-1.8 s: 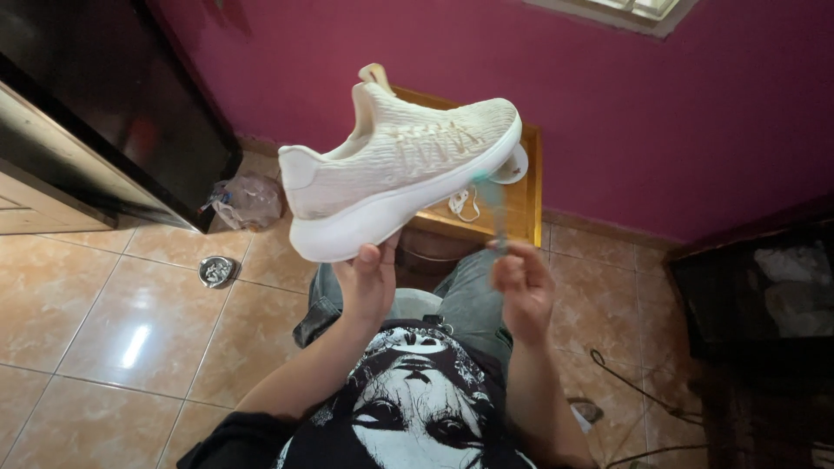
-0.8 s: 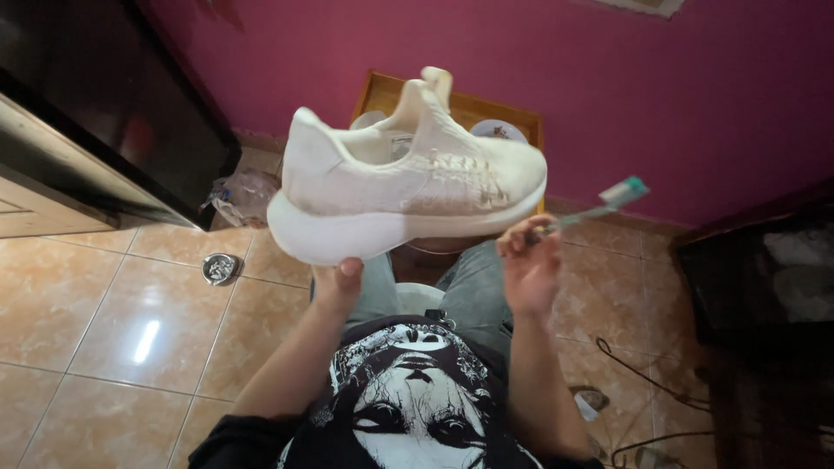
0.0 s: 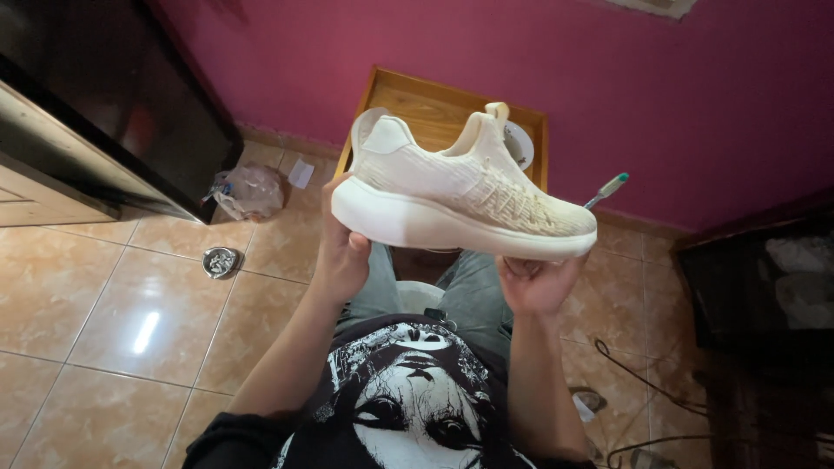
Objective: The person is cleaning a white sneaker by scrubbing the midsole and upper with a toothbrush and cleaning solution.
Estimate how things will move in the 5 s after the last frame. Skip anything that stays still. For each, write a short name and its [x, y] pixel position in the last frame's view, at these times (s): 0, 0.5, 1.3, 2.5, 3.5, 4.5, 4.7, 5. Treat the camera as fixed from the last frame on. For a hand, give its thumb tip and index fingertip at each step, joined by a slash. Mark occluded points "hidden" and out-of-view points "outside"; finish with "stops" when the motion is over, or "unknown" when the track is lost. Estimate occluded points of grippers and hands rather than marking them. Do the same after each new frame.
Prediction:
white knit sneaker: [459, 198] [463, 200] [409, 144] [414, 159] [385, 157] [405, 127] [413, 118] [417, 104]
teal toothbrush: [593, 201] [611, 207] [425, 264] [439, 235] [419, 249] [481, 187] [486, 193] [512, 178]
left hand: [351, 239]/[353, 175] [407, 269]/[360, 177] [387, 219]/[352, 188] [410, 221]/[364, 189] [390, 211]/[350, 188] [415, 184]/[375, 155] [423, 175]/[385, 146] [419, 181]/[353, 157]
right hand: [595, 235]/[542, 258] [591, 228]/[552, 206] [448, 290]/[433, 266] [455, 269]/[444, 250] [432, 278]/[423, 253] [497, 198]/[494, 197] [502, 209]/[501, 200] [519, 202]/[512, 199]

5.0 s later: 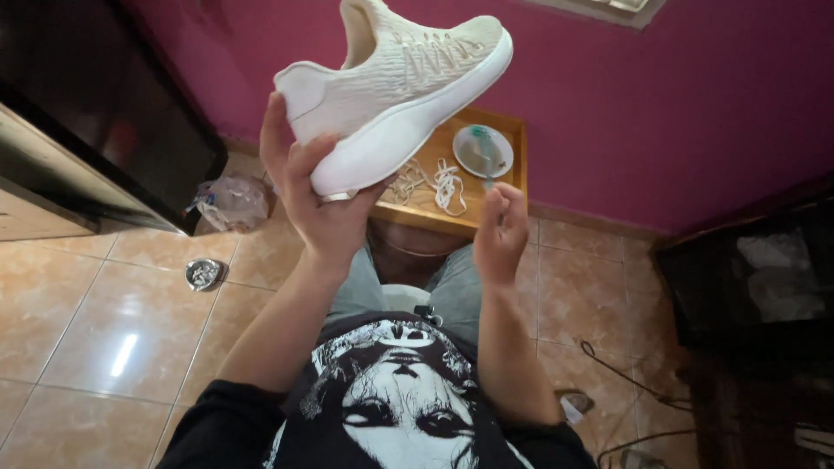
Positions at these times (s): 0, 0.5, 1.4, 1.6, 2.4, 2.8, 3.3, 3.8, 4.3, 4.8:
white knit sneaker: [391, 94] [397, 98] [408, 113] [409, 115] [407, 110] [402, 107] [408, 115] [411, 113] [409, 116] [403, 117]
teal toothbrush: [489, 172] [488, 168] [473, 190] [468, 190] [488, 180] [451, 212] [463, 198] [443, 219] [480, 192] [427, 224]
left hand: [396, 169]/[331, 144] [399, 171]/[333, 149] [400, 192]/[351, 167] [398, 198]/[361, 169] [396, 199]/[359, 172] [395, 192]/[362, 163] [398, 183]/[374, 159] [396, 182]/[373, 157] [398, 180]/[370, 155] [416, 168]/[388, 143]
right hand: [496, 195]/[489, 193] [491, 194]/[490, 189] [488, 203]/[484, 199] [493, 205]/[490, 205] [505, 193]/[499, 196] [466, 224]/[466, 225] [477, 213]/[474, 215] [461, 231]/[461, 231] [498, 210]/[493, 208] [438, 238]/[439, 232]

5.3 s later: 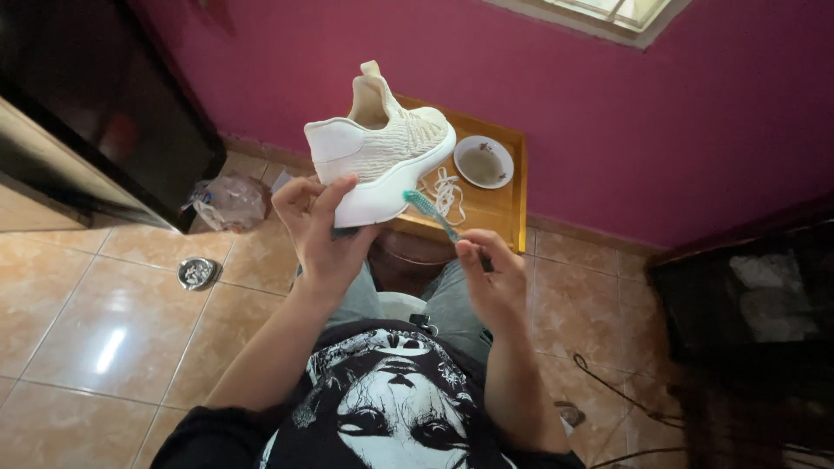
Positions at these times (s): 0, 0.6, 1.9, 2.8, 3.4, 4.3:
white knit sneaker: [382, 150] [386, 160] [479, 75] [457, 123] [414, 164] [449, 162]
teal toothbrush: [446, 227] [416, 238] [225, 192] [299, 153] [569, 236] [518, 206]
left hand: [381, 205]/[346, 178] [382, 222]/[343, 201] [495, 114]/[483, 66] [465, 153]/[463, 109] [356, 189]/[313, 166] [372, 202]/[337, 179]
right hand: [461, 243]/[454, 241] [438, 241]/[438, 242] [293, 197]/[273, 171] [351, 161]/[342, 139] [532, 234]/[527, 241] [497, 247]/[505, 231]

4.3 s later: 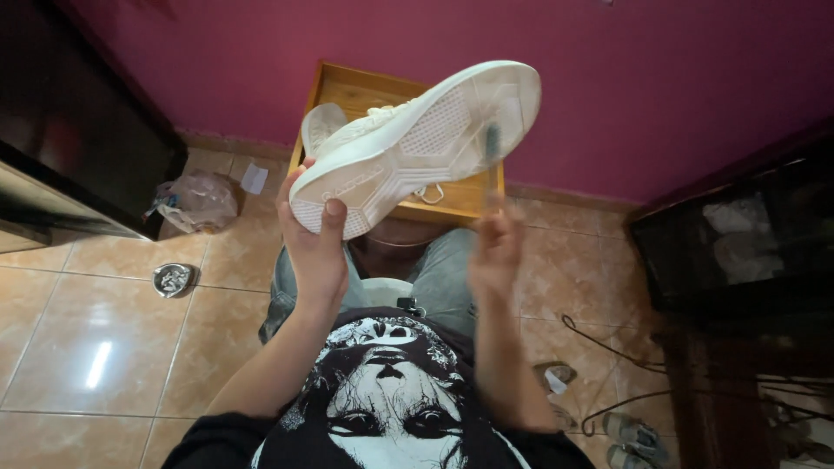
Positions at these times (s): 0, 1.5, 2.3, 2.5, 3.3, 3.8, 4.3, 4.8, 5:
white knit sneaker: [414, 146] [404, 144] [404, 149] [410, 152] [413, 158] [405, 157] [409, 160] [423, 170] [415, 165]
teal toothbrush: [493, 182] [407, 228] [405, 221] [437, 192] [384, 224] [428, 195] [414, 208] [401, 223] [435, 195]
left hand: [337, 197]/[298, 175] [337, 189]/[296, 177] [336, 188]/[306, 177] [337, 194]/[303, 179] [357, 207]/[319, 179] [364, 214]/[319, 179] [367, 216]/[324, 181] [369, 216]/[334, 177] [363, 213]/[326, 175]
right hand: [474, 226]/[481, 210] [433, 246]/[423, 238] [433, 235]/[423, 226] [453, 224]/[442, 211] [411, 253]/[403, 232] [440, 235]/[429, 214] [438, 238]/[424, 217] [420, 241]/[413, 219] [454, 226]/[445, 209]

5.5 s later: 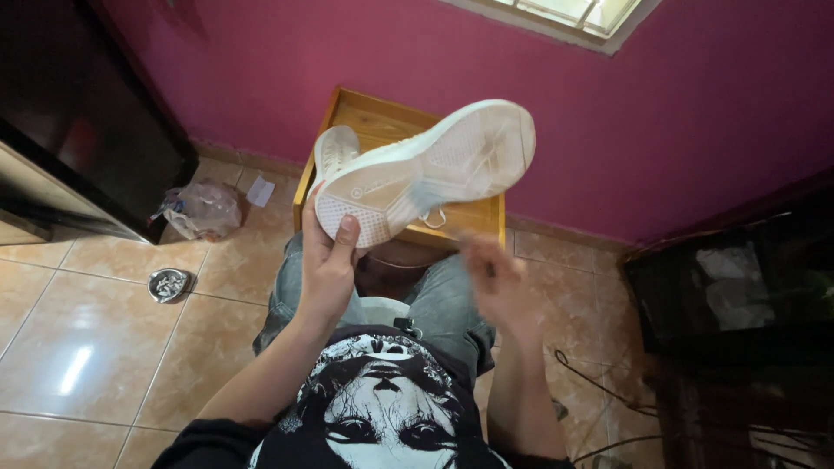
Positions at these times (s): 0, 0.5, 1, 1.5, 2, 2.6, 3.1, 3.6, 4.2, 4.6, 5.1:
white knit sneaker: [424, 172] [414, 145] [396, 134] [414, 147] [404, 142] [413, 152] [412, 139] [415, 132] [381, 112] [394, 114] [402, 115]
teal toothbrush: [451, 224] [451, 220] [440, 225] [440, 229] [437, 234] [455, 222] [470, 204] [479, 192] [429, 184] [473, 162] [505, 122]
left hand: [345, 215]/[318, 181] [330, 220]/[299, 185] [310, 228]/[284, 197] [327, 244]/[294, 211] [320, 231]/[291, 202] [333, 233]/[297, 196] [339, 241]/[296, 201] [341, 237]/[297, 198] [322, 222]/[281, 183] [326, 230]/[282, 196] [318, 238]/[276, 190]
right hand: [473, 249]/[465, 230] [462, 253]/[457, 237] [462, 254]/[457, 235] [458, 259]/[457, 242] [460, 260]/[451, 242] [474, 253]/[466, 232] [462, 248]/[467, 230] [472, 231]/[469, 236] [457, 222]/[452, 201] [474, 214]/[474, 210] [535, 160]/[532, 148]

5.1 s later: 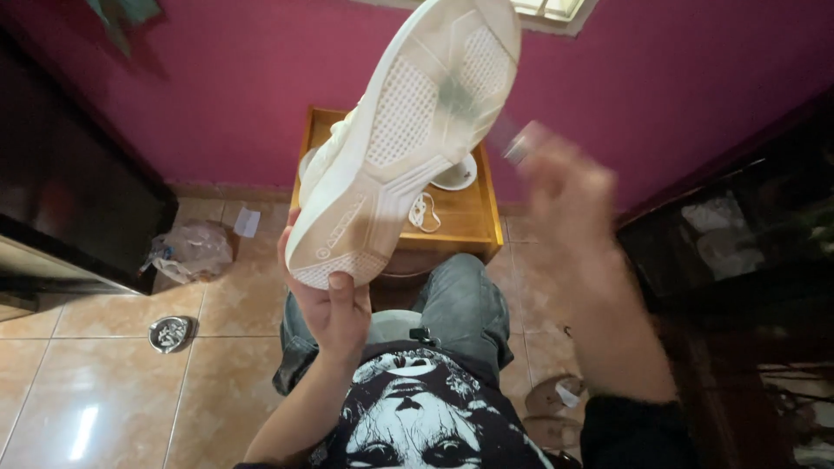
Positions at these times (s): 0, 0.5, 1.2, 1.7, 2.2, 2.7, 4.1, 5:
white knit sneaker: [397, 143] [397, 142] [409, 164] [384, 140] [381, 146] [372, 156] [377, 153] [401, 159]
teal toothbrush: [498, 133] [426, 181] [507, 105] [435, 186] [480, 139] [455, 170] [447, 206] [455, 210]
left hand: [334, 280]/[283, 238] [328, 270]/[282, 233] [340, 270]/[293, 231] [319, 256]/[273, 231] [332, 242]/[286, 218] [329, 241]/[285, 220] [335, 255]/[287, 232] [340, 251]/[295, 220]
right hand: [534, 166]/[528, 155] [490, 192]/[474, 185] [515, 150]/[514, 120] [478, 210]/[466, 197] [492, 176]/[487, 160] [494, 195]/[487, 182] [479, 235]/[463, 218] [497, 231]/[478, 218]

